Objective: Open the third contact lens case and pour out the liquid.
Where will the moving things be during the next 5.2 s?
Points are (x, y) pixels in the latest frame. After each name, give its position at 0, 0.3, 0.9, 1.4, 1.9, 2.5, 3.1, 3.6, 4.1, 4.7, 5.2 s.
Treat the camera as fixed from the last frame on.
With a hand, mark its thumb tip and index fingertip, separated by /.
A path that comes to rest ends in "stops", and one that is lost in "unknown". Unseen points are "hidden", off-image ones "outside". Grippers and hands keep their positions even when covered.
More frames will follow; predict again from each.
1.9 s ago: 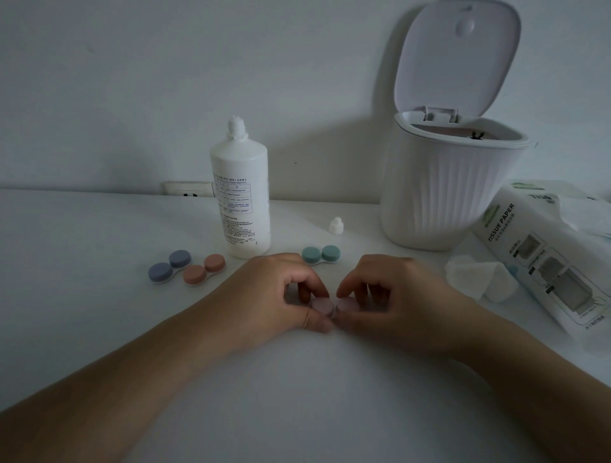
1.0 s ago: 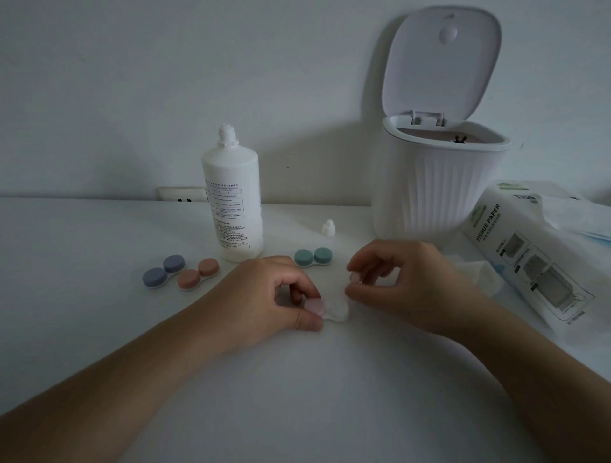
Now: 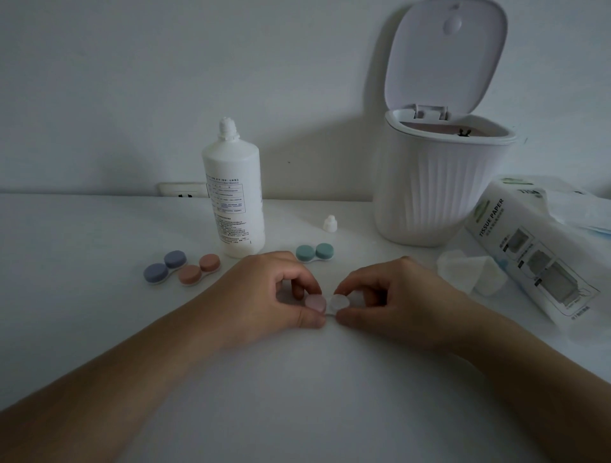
white contact lens case base: (327, 306) (326, 307) (326, 308) (327, 309) (326, 309) (327, 310) (329, 310) (335, 293) (333, 287) (325, 278) (324, 277)
pink lens case cap: (315, 303) (315, 303) (314, 302) (314, 303) (314, 304) (310, 292) (295, 288) stops
left hand: (327, 322)/(324, 295) (327, 320)/(325, 300) (335, 332)/(321, 287) (322, 313)/(332, 281) (318, 308)/(335, 290) (321, 299)/(334, 282) (304, 290)/(300, 276) (332, 313)/(325, 278) (328, 304)/(328, 283) (322, 288)/(321, 274) (318, 285)/(319, 273)
right hand: (339, 312)/(336, 299) (337, 312)/(336, 299) (334, 316)/(340, 304) (336, 316)/(340, 307) (337, 317)/(341, 307) (335, 317)/(341, 307) (341, 316)/(342, 308) (346, 301)/(348, 291) (345, 298)/(343, 283) (449, 247)/(443, 237) (450, 252)/(451, 270)

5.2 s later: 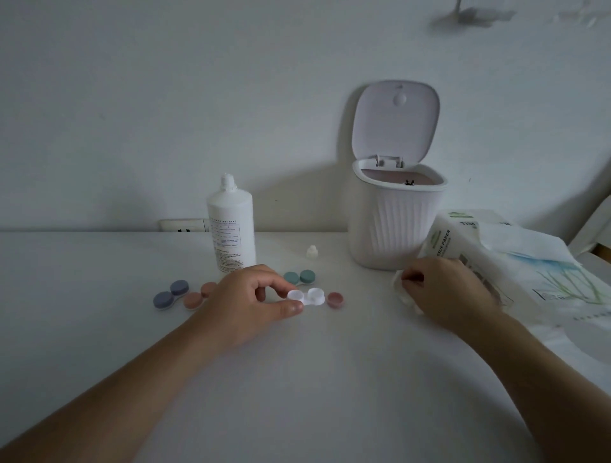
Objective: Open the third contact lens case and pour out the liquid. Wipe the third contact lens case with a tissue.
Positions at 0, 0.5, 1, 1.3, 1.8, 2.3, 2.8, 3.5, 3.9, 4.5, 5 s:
white contact lens case base: (306, 298) (328, 246) (366, 161) (377, 163) (396, 159) hidden hidden (389, 162) (386, 166) (334, 266) (325, 265)
white tissue: (403, 288) (402, 282) (415, 278) (415, 279) (418, 280) (418, 277) (421, 279) (421, 281) (428, 262) (364, 234) (331, 266)
left hand: (302, 305)/(302, 295) (322, 252)/(317, 248) (364, 163)/(359, 160) (370, 169)/(373, 160) (397, 144)/(381, 155) (382, 138)/(382, 154) (387, 136)/(390, 152) (381, 147)/(381, 159) (380, 180)/(374, 171) (326, 280)/(324, 261) (318, 274)/(322, 259)
right hand: (409, 275)/(411, 289) (398, 286)/(402, 290) (402, 282)/(405, 290) (402, 280)/(406, 290) (404, 281)/(407, 290) (406, 279)/(407, 291) (406, 278)/(411, 291) (408, 281)/(413, 295) (405, 265)/(407, 271) (366, 239)/(366, 250) (334, 260)/(324, 277)

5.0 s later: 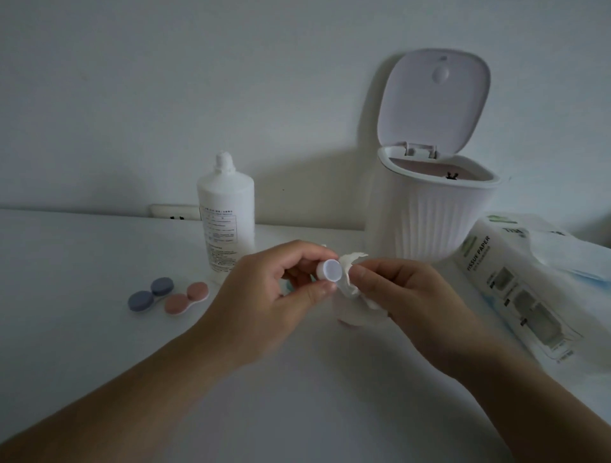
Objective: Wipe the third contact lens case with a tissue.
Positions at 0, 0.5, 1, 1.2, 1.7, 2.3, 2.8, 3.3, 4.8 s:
white contact lens case base: (341, 272) (346, 291) (338, 281) (338, 275) (336, 271) (348, 291) (339, 273) (322, 270) (333, 296)
white tissue: (355, 282) (358, 288) (356, 301) (359, 280) (363, 278) (364, 284) (353, 295) (366, 277) (352, 314)
left hand: (331, 284)/(337, 264) (351, 309)/(330, 295) (336, 286)/(328, 274) (334, 285)/(324, 275) (330, 284)/(328, 265) (354, 301)/(329, 291) (330, 280)/(335, 263) (316, 267)/(330, 242) (329, 303)/(336, 282)
right hand: (353, 268)/(338, 287) (356, 268)/(348, 303) (348, 272)/(339, 298) (363, 261)/(348, 268) (368, 273)/(363, 273) (360, 275)/(346, 296) (344, 281)/(336, 300) (362, 261)/(357, 261) (345, 296)/(340, 319)

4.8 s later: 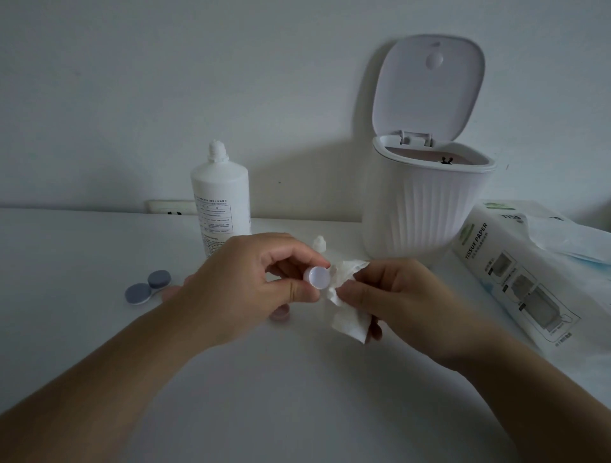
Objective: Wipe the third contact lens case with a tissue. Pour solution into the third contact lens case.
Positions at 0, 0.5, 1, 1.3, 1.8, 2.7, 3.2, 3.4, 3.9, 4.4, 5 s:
white contact lens case base: (328, 283) (327, 281) (318, 257) (320, 256) (316, 245) (340, 254) (337, 254) (336, 253) (329, 259) (329, 259) (327, 265)
white tissue: (347, 299) (340, 312) (388, 254) (430, 304) (445, 305) (475, 308) stops
white solution bottle: (222, 213) (222, 213) (222, 213) (222, 213) (222, 213) (222, 213) (224, 217) (227, 219) (247, 218) (249, 230) (244, 226)
left hand: (325, 289)/(331, 268) (316, 287)/(337, 269) (315, 270)/(310, 260) (317, 267)/(309, 254) (310, 247)/(312, 237) (246, 207)/(248, 181) (237, 216)/(224, 180) (245, 230)/(228, 193) (258, 249)/(243, 185) (248, 257)/(252, 203) (237, 248)/(252, 199)
right hand: (340, 283)/(336, 306) (330, 293)/(334, 315) (382, 250)/(384, 238) (429, 287)/(419, 286) (334, 253)/(326, 237) (348, 258)/(342, 254) (344, 261)/(341, 259) (342, 262)/(341, 256) (337, 268)/(333, 256) (337, 268)/(333, 253) (336, 273)/(330, 260)

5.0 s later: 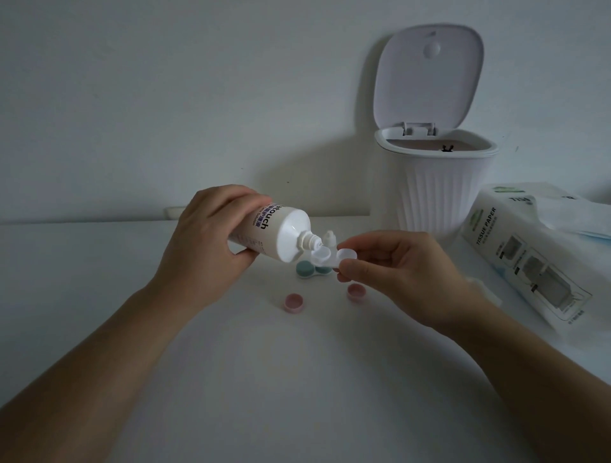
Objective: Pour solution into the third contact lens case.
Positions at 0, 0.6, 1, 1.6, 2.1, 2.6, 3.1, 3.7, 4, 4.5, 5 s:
white contact lens case base: (334, 257) (331, 261) (331, 261) (330, 263) (330, 265) (329, 263) (330, 260) (331, 259) (327, 278) (330, 304) (335, 319)
white solution bottle: (256, 225) (253, 220) (252, 217) (251, 216) (251, 217) (251, 216) (251, 214) (247, 214) (246, 205) (250, 211) (254, 214)
left hand: (251, 247)/(261, 200) (246, 239)/(261, 196) (240, 236)/(256, 194) (239, 235)/(259, 194) (240, 234)/(260, 198) (240, 233)/(258, 194) (241, 232)/(257, 192) (253, 239)/(251, 189) (261, 234)/(242, 182) (265, 223)/(249, 197) (267, 226)/(252, 202)
right hand: (343, 264)/(337, 252) (341, 265)/(338, 260) (341, 267)/(338, 260) (338, 269)/(337, 262) (338, 271)/(336, 263) (340, 268)/(337, 263) (339, 267)/(336, 262) (340, 266)/(336, 258) (344, 281)/(327, 265) (342, 306)/(328, 287) (346, 314)/(328, 297)

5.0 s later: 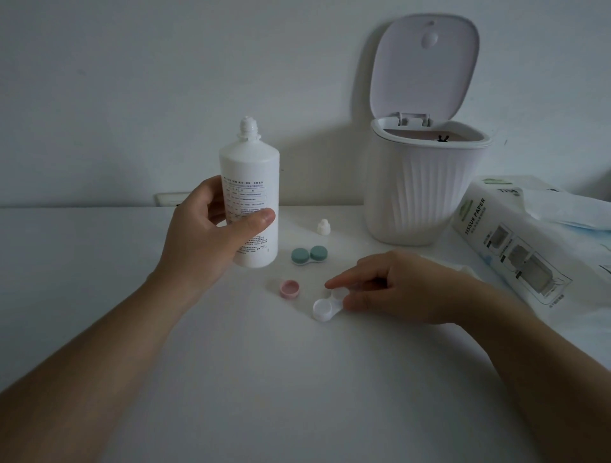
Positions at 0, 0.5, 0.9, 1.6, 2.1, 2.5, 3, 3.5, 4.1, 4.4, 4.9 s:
white contact lens case base: (330, 305) (329, 302) (318, 302) (333, 259) (344, 245) (339, 252) (337, 258) stops
white solution bottle: (251, 200) (249, 201) (252, 202) (263, 209) (267, 224) (263, 225) (258, 224) (256, 221) (255, 216) stops
left hand: (264, 212)/(249, 188) (266, 204)/(245, 182) (264, 197)/(246, 177) (282, 239)/(258, 189) (270, 254)/(266, 191) (259, 246)/(265, 200) (252, 246)/(266, 201) (249, 241)/(267, 200) (245, 235)/(263, 193) (244, 233)/(262, 196) (244, 235)/(259, 191)
right hand: (341, 299)/(324, 284) (340, 297)/(349, 293) (323, 318)/(323, 295) (339, 271)/(337, 261) (350, 251)/(345, 246) (345, 257)/(342, 250) (341, 262)/(339, 256) stops

